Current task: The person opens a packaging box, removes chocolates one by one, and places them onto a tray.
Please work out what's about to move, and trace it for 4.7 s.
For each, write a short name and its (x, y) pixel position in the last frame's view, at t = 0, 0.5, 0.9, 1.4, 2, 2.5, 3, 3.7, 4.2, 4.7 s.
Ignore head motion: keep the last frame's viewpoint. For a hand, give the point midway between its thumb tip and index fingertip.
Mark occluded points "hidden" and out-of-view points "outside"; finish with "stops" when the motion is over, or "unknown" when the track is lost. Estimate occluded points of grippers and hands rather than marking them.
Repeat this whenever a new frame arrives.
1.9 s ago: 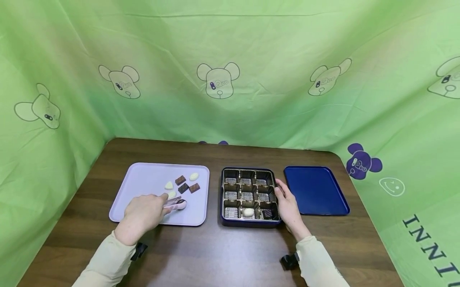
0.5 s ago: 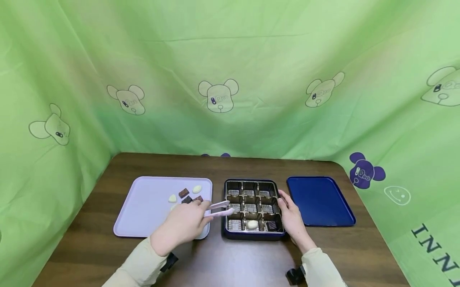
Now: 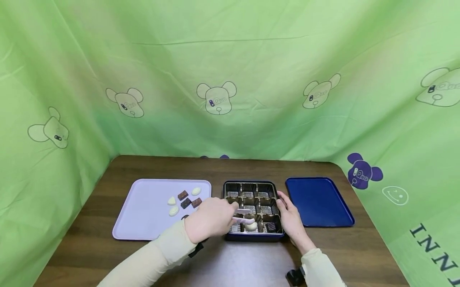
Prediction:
pink plastic tongs: (240, 216) (251, 223) (255, 226) (254, 225) (253, 224) (251, 219) (234, 206) (195, 200) (188, 206) (188, 210)
white oval chocolate: (251, 226) (251, 226) hidden hidden hidden (252, 221) (243, 209) (207, 200) (198, 206) (197, 209)
left hand: (246, 216) (256, 221) (259, 222) (260, 220) (259, 218) (254, 217) (239, 210) (204, 202) (195, 211) (196, 213)

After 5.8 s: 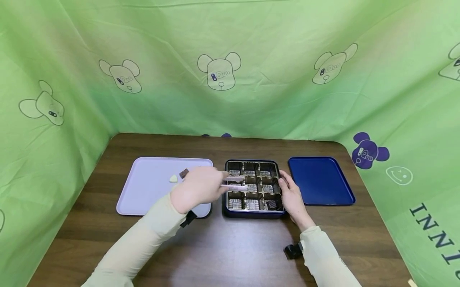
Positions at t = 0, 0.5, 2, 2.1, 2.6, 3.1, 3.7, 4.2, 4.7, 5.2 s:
pink plastic tongs: (232, 183) (267, 197) (275, 208) (274, 207) (269, 195) (250, 181) (214, 176) (182, 180) (167, 193) (164, 198)
dark square chocolate: (272, 205) hidden hidden hidden (270, 193) (257, 181) (222, 174) (191, 178) (177, 189) (173, 194)
left hand: (240, 184) (269, 197) (282, 201) (281, 201) (271, 194) (254, 182) (220, 180) (191, 184) (176, 197) (173, 201)

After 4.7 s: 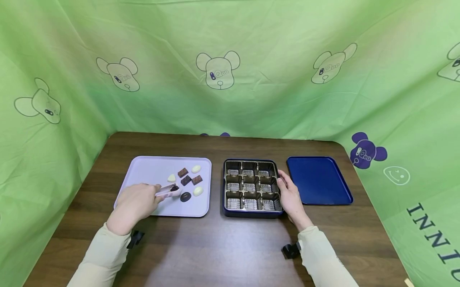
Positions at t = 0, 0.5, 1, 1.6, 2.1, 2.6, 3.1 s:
pink plastic tongs: (165, 192) (162, 197) (162, 198) (167, 187) (184, 216) (181, 229) hidden
left hand: (174, 197) (171, 201) (172, 200) (176, 192) (192, 218) (189, 230) unknown

